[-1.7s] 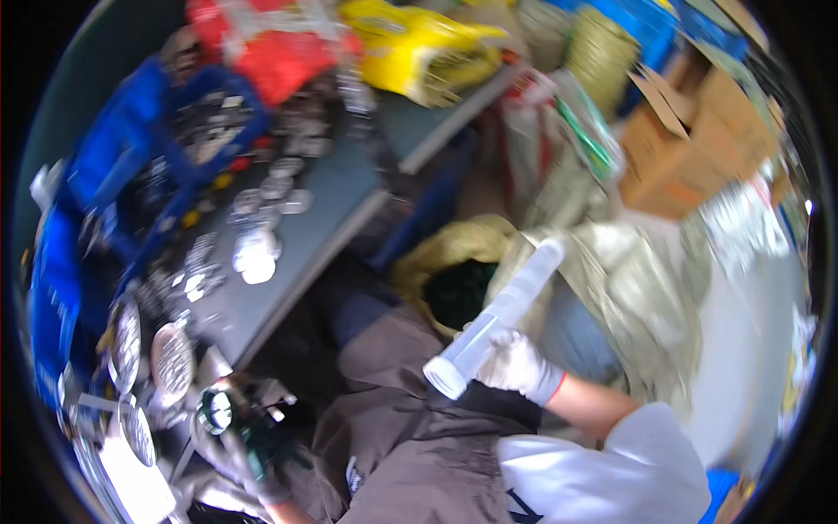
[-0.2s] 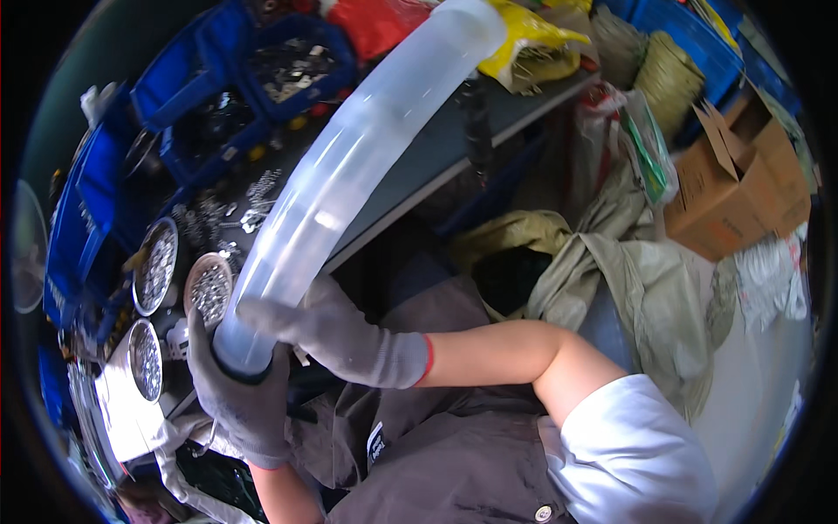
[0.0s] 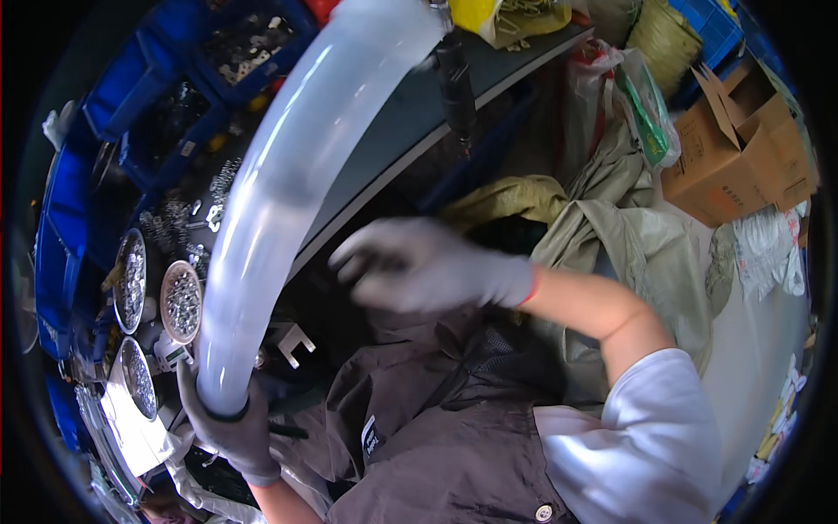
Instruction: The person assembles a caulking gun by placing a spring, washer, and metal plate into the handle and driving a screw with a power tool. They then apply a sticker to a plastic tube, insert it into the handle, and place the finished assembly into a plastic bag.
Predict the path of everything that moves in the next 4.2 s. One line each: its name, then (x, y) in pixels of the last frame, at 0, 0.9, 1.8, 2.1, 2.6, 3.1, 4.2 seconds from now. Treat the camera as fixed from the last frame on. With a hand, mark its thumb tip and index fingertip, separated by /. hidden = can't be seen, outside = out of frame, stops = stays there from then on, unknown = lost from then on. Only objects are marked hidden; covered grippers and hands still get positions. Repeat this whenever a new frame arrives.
translucent plastic tube: (279, 203) (311, 346) (342, 355) (396, 427) (341, 359) (321, 374) (75, 420)
green caulking gun handle with plunger: (255, 422) (273, 474) (277, 479) (292, 512) (260, 484) (248, 486) (206, 478)
green end cap: hidden hidden (418, 220) (585, 389) (444, 207) (460, 253) hidden
left hand: (239, 384)/(177, 363) (255, 442)/(209, 411) (274, 462)/(230, 450) (306, 497)/(277, 465) (267, 472)/(225, 453) (249, 470)/(206, 457) (156, 459)/(136, 442)
right hand: (367, 279)/(348, 252) (499, 253)/(500, 263) (419, 242)/(405, 251) (527, 512)/(478, 512) (397, 264)/(363, 254) (341, 267)/(355, 263) (307, 411)/(236, 377)

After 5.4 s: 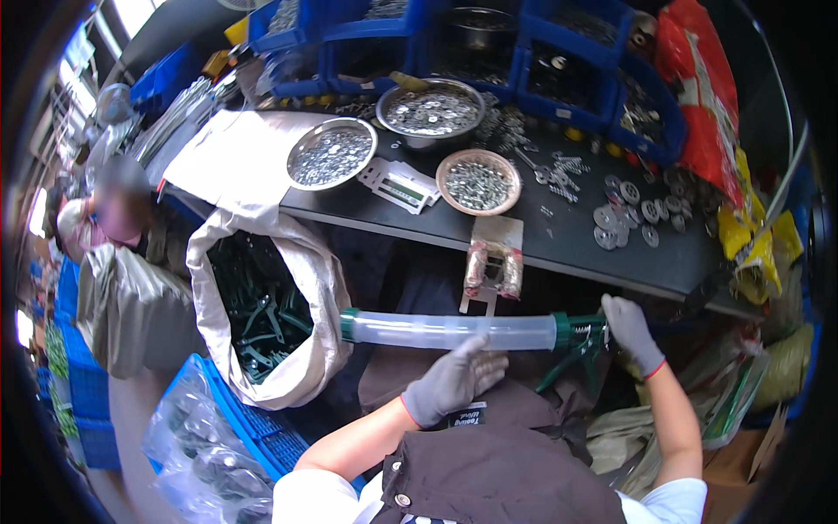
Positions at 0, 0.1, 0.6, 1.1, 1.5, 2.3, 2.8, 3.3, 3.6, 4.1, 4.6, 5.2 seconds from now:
translucent plastic tube: (454, 331) (458, 338) (446, 335) (446, 335) (446, 335) (446, 335) (446, 335) (446, 335) (446, 335) (446, 335) (446, 335) (482, 346)
green caulking gun handle with plunger: (583, 343) (581, 348) (576, 341) (576, 341) (576, 341) (576, 341) (576, 341) (576, 341) (576, 341) (576, 341) (576, 341) (602, 334)
green and white sticker: (402, 190) (402, 190) (402, 190) (408, 181) (419, 194) (434, 295) (448, 313) (460, 334) (453, 330) (457, 333) (459, 337) (464, 358)
left hand: (483, 338)/(500, 343) (491, 351)/(503, 361) (425, 257)/(415, 239) (426, 234)/(410, 200) (427, 239)/(437, 229) (458, 332)/(457, 321) (451, 349)/(455, 335) (360, 312)/(349, 280) (417, 366)/(422, 333) (432, 373)/(441, 340) (429, 374)/(444, 343) (485, 363)/(485, 327)
right hand: (604, 298)/(605, 314) (600, 310)/(609, 313) (416, 211)/(423, 180) (425, 180)/(432, 179) (443, 198)/(437, 208) (478, 325)/(473, 312) (486, 336)/(480, 327) (494, 358)/(489, 341) (485, 358)/(478, 337) (485, 358)/(479, 337) (485, 360)/(480, 340) (538, 351)/(534, 325)

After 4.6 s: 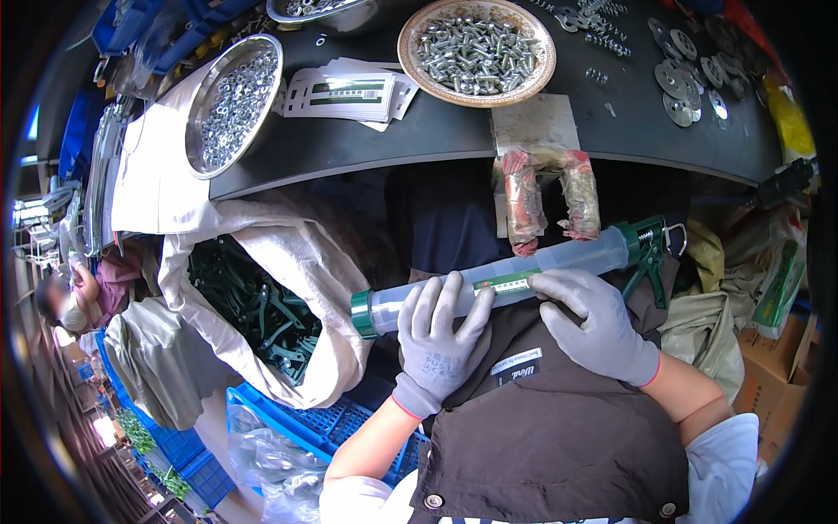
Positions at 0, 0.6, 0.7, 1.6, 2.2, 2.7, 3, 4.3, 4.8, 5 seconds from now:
translucent plastic tube: (499, 282) (538, 274) (521, 299) (486, 22) (584, 161) (423, 229) (360, 226) (301, 188) (370, 185) (396, 144)
green caulking gun handle with plunger: (646, 250) (681, 237) (702, 239) hidden outside (235, 193) (209, 210) (112, 157) (134, 184) (159, 145)
green end cap: (361, 314) (371, 322) (376, 355) (549, 468) (547, 475) (545, 484) (543, 490) hidden hidden hidden
green and white sticker: (507, 283) (521, 309) (523, 313) hidden hidden hidden hidden hidden hidden hidden
clear plastic bag: hidden hidden hidden (131, 204) (131, 204) (135, 197) (133, 200) (70, 257) (224, 220) (292, 154)
left hand: (477, 326)/(488, 290) (544, 292)/(534, 246) (531, 337)/(504, 281) unknown
right hand: (549, 308)/(538, 283) (608, 267)/(599, 235) (620, 276)/(613, 245) (513, 332)/(665, 184) (619, 342)/(595, 224) (515, 381)/(489, 235) (411, 350)/(411, 221) (416, 326)/(375, 177) (481, 291)/(439, 116) (513, 168)/(482, 80)

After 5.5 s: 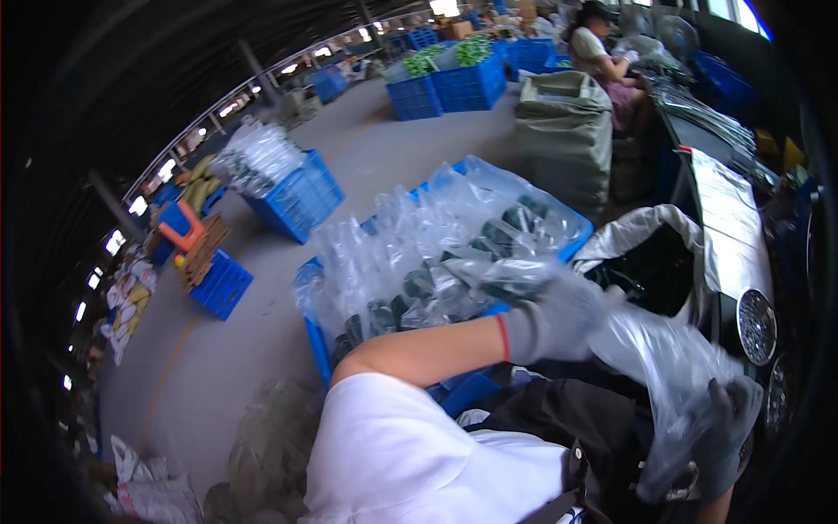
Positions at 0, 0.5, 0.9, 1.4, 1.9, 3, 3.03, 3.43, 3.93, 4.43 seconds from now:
green caulking gun handle with plunger: (504, 282) (325, 336) (340, 343) hidden hidden hidden hidden hidden hidden hidden
clear plastic bag: (615, 334) (319, 304) (333, 319) (363, 296) hidden hidden hidden hidden hidden hidden
green caulking gun handle: hidden hidden hidden hidden hidden (662, 240) (670, 246) (744, 330) (780, 406) hidden
left hand: (589, 322)/(594, 296) (331, 301)/(323, 299) (343, 302)/(333, 302) (451, 219)/(430, 189) (627, 297)/(623, 278) (653, 259)/(656, 258) (659, 259)/(662, 261) (730, 356)/(745, 342) (761, 427)/(766, 432) unknown
right hand: (713, 403)/(724, 376) (689, 395)/(694, 366) (676, 418)/(685, 388) (688, 464)/(718, 433) (678, 523)/(687, 523) (736, 474)/(742, 472) (736, 473)/(741, 472) (738, 480)/(740, 480) unknown

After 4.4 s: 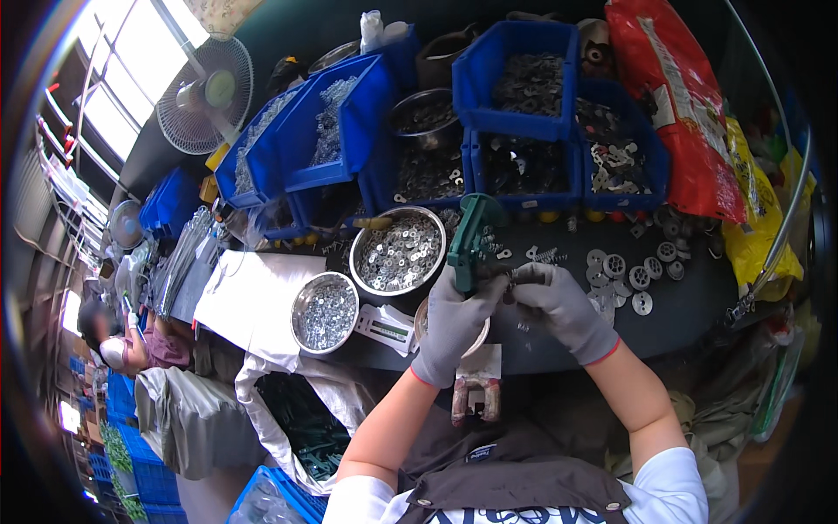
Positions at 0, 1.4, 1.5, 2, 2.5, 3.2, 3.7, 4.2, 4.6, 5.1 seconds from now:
green caulking gun handle: (471, 238) (499, 214) (502, 218) (469, 211) (468, 242) (512, 258) (537, 249) (539, 244) (519, 247) (447, 231)
small metal plate: hidden hidden hidden hidden hidden hidden hidden (571, 275) (536, 276) (460, 225)
left hand: (507, 283)/(493, 247) (503, 249)/(486, 210) (507, 253)/(490, 220) (477, 233)/(446, 197) (483, 267)/(473, 244) (519, 291)/(510, 264) (542, 279)/(534, 257) (549, 262)/(541, 251) (534, 262)/(520, 247) (469, 258)/(459, 222)
right hand: (515, 286)/(506, 281) (522, 281)/(520, 267) (525, 293)/(523, 284) (513, 361)/(511, 353) (511, 287)/(514, 279) (599, 248)/(597, 242) (630, 231)/(635, 221) (583, 292)/(590, 285) (546, 306)/(549, 283) (505, 254)/(490, 231)

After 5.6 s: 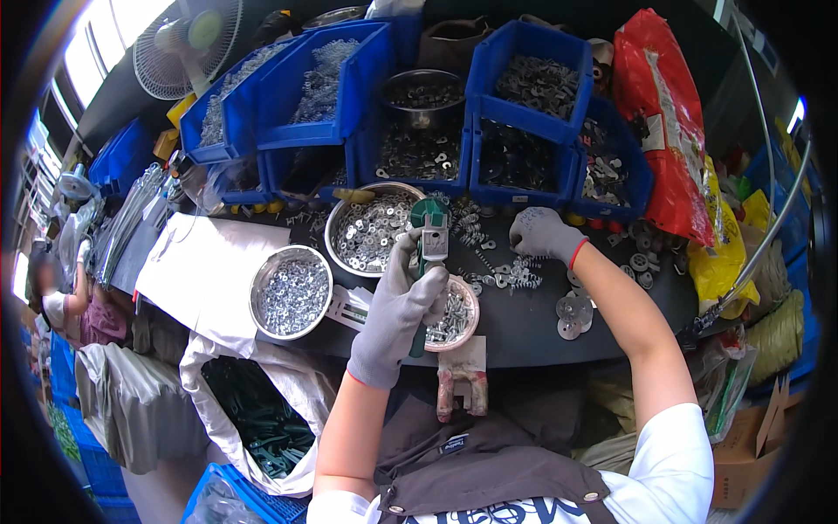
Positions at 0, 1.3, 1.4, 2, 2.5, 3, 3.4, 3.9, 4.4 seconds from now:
green caulking gun handle: (429, 236) (555, 300) (545, 290) (558, 315) (552, 342) (502, 299) (444, 313) (449, 303) (428, 324)
small metal plate: (435, 242) (543, 334) (533, 325) (549, 346) (540, 377) (509, 320) (459, 323) (474, 336) (457, 362)
long metal rod: hidden hidden hidden (690, 360) (677, 369) (699, 369) (559, 369) (556, 369) (545, 399)
left hand: (445, 272)/(430, 233) (556, 353)/(545, 298) (547, 346)/(532, 289) (554, 367)/(545, 317) (541, 404)/(540, 342) (514, 351)/(502, 294) (462, 354)/(452, 303) (479, 360)/(452, 297) (458, 381)/(432, 325)
right hand: (519, 250)/(517, 247) (689, 332)/(689, 327) (708, 330)/(709, 321) (693, 381)/(684, 396) (697, 346)/(686, 350) (680, 410)/(701, 389) (601, 408)/(588, 390) (573, 399)/(561, 367) (555, 419)/(540, 387)

